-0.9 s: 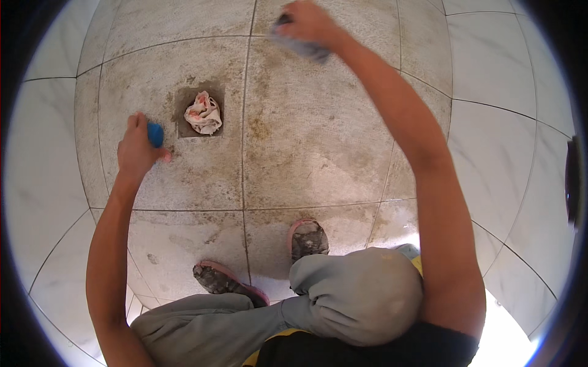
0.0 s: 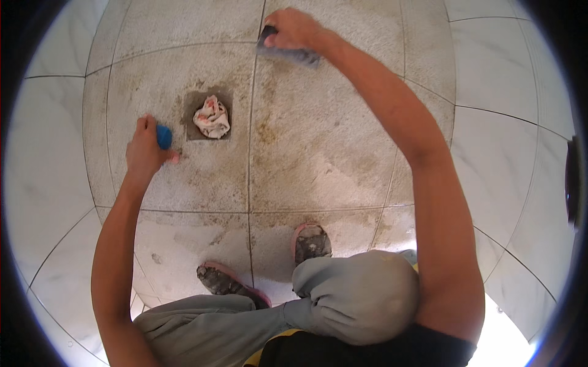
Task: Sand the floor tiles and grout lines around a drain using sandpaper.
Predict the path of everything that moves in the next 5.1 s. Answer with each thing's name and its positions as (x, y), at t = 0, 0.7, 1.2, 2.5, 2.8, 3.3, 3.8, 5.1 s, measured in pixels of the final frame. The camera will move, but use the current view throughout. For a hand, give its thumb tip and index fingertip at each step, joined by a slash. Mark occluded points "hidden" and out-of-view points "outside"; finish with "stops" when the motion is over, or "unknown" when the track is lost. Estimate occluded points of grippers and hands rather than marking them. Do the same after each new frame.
gray rectangular sanding sheet: (288, 50) (317, 47) (325, 74) (332, 62) (325, 53) (301, 84) (299, 107) (297, 54)
small blue scrubber: (163, 137) (169, 131) (167, 132) (171, 127) (176, 121) (171, 129) stops
right hand: (275, 38)/(275, 24) (292, 39)/(296, 23) (320, 54)/(331, 55) (324, 44)/(336, 49) (306, 39)/(319, 40) (289, 61)/(301, 60) (289, 76)/(301, 75) (288, 42)/(304, 42)

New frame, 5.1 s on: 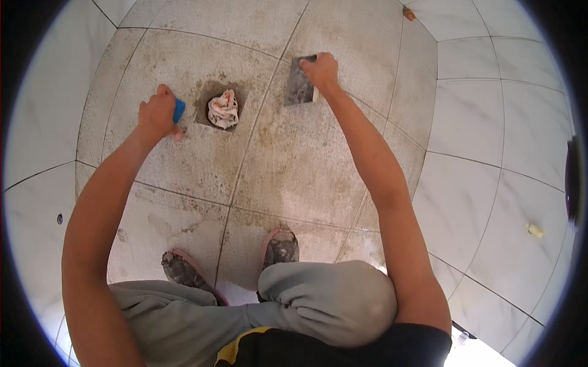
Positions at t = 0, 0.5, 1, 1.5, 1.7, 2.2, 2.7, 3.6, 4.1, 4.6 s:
gray rectangular sanding sheet: (301, 81) (295, 109) (288, 119) (302, 100) (283, 161) (302, 126) (313, 100) (363, 97) (361, 103) (361, 102)
small blue scrubber: (177, 110) (180, 110) (177, 112) (182, 106) (178, 111) (179, 110) (178, 110) (189, 66) (302, 24) (320, 34)
left hand: (174, 138)/(168, 98) (174, 138)/(168, 100) (176, 137)/(168, 101) (178, 134)/(171, 100) (175, 138)/(167, 101) (176, 136)/(169, 99) (170, 141)/(166, 95) (203, 83)/(189, 51) (300, 29)/(307, 21) (307, 37)/(322, 29)
right hand: (298, 69)/(310, 72) (294, 84)/(308, 87) (288, 100)/(301, 101) (295, 100)/(307, 105) (275, 141)/(283, 139) (292, 117)/(288, 110) (289, 115)/(283, 108) (350, 94)/(351, 83) (344, 104)/(356, 87) (344, 103)/(356, 86)

